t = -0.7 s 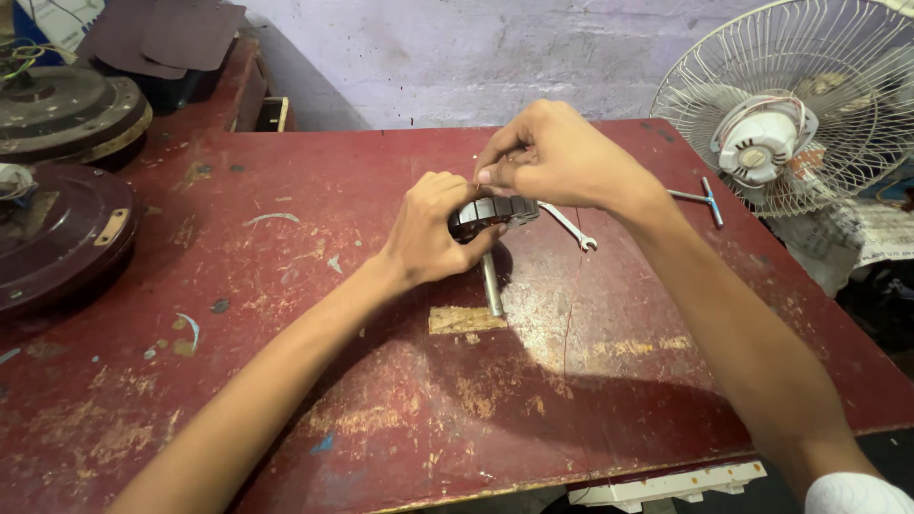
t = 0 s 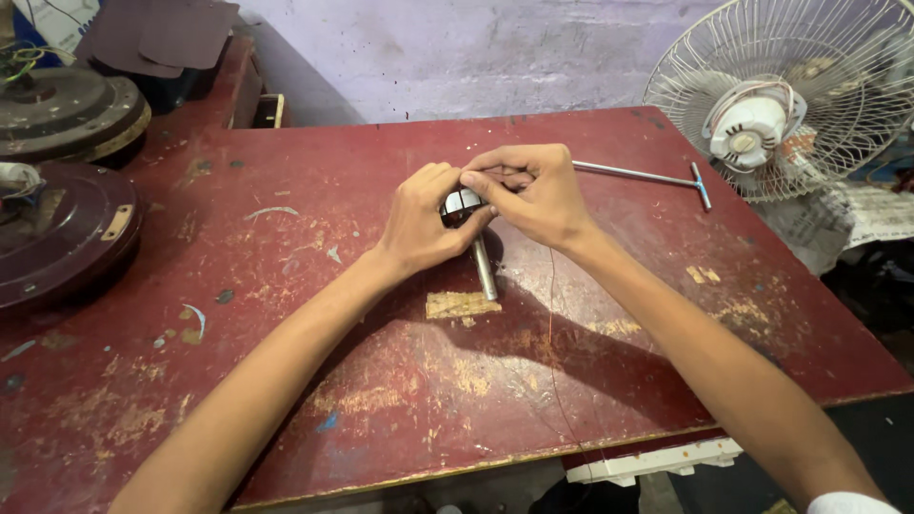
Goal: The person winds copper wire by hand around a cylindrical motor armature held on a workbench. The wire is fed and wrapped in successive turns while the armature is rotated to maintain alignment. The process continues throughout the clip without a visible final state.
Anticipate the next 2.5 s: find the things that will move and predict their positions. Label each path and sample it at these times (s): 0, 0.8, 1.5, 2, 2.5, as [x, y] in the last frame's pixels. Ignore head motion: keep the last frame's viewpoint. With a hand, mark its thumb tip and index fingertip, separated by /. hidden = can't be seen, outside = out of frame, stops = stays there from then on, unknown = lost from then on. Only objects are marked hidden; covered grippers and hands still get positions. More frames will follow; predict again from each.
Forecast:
thin copper wire: [551, 307] [579, 304] stops
left hand: [490, 210]/[473, 185] [491, 210]/[492, 167] [488, 212]/[492, 176] [490, 212]/[493, 174] [491, 210]/[484, 184]
right hand: [472, 177]/[468, 170] [494, 200]/[506, 197] [501, 202]/[517, 202] [506, 209]/[521, 209] [500, 214]/[505, 216]

